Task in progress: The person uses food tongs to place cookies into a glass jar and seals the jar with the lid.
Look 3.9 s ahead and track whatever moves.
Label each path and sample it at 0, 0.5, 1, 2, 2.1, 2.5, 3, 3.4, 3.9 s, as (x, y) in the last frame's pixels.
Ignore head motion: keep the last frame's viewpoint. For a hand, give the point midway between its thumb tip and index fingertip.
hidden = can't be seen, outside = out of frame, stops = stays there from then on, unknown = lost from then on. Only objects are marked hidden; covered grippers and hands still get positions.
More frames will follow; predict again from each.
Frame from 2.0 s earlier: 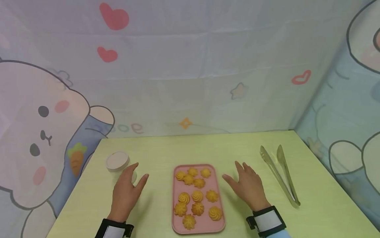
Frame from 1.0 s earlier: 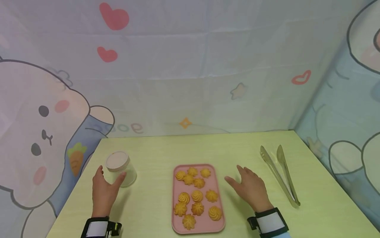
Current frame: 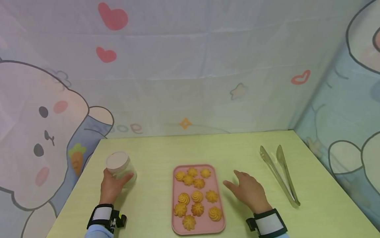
clear glass jar: (122, 173) (132, 173) (148, 168) (172, 172) (172, 173) (178, 176) (185, 178) stops
round white jar lid: (118, 161) (130, 161) (147, 155) (178, 163) (180, 165) (185, 167) (194, 173) stops
left hand: (131, 165) (142, 166) (156, 162) (177, 167) (178, 168) (185, 171) (195, 173) stops

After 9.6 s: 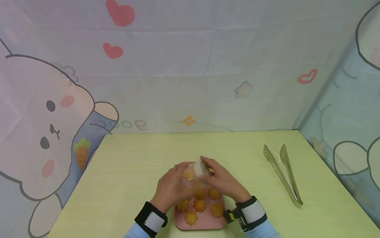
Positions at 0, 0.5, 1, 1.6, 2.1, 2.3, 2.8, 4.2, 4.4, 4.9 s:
clear glass jar: (189, 176) (190, 176) (190, 176) (190, 174) (190, 174) (190, 174) (189, 173) (188, 172) (186, 172) (180, 169)
round white jar lid: (201, 171) (200, 172) (200, 170) (205, 168) (217, 166) (223, 165) (238, 169) (243, 177) stops
left hand: (198, 169) (198, 171) (197, 170) (197, 171) (195, 171) (195, 170) (193, 171) (192, 170) (191, 169) (184, 166)
right hand: (204, 161) (204, 160) (204, 162) (208, 161) (220, 159) (226, 159) (241, 162) (245, 174) (245, 175) (242, 167)

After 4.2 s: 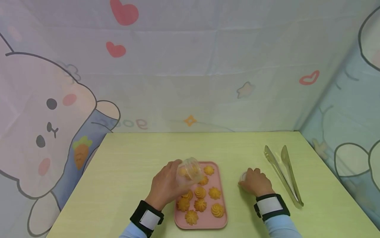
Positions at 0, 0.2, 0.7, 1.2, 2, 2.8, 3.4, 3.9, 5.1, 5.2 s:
clear glass jar: (189, 172) (187, 172) (181, 168) (173, 164) (161, 164) (160, 167) stops
left hand: (193, 170) (192, 169) (185, 166) (178, 163) (169, 164) (167, 166) (163, 168) (158, 170) stops
right hand: (246, 175) (246, 175) (243, 167) (241, 166) (240, 167) (241, 167) (253, 164) (275, 166) (283, 178) (284, 177)

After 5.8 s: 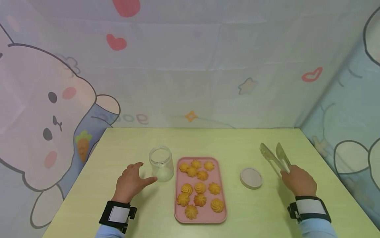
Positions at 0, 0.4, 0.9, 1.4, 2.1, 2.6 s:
metal food tongs: (283, 166) (278, 162) (264, 159) (247, 162) (237, 164) (230, 168)
left hand: (157, 167) (157, 166) (159, 161) (165, 157) (169, 156) (170, 156)
right hand: (284, 170) (279, 167) (265, 165) (252, 170) (242, 170) (237, 174)

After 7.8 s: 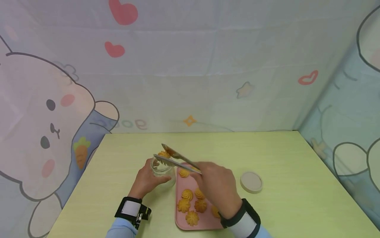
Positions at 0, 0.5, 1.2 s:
metal food tongs: (186, 165) (186, 166) (201, 162)
golden flower-shaped cookie: (164, 155) (165, 176) (165, 176)
right hand: (196, 167) (195, 167) (212, 167)

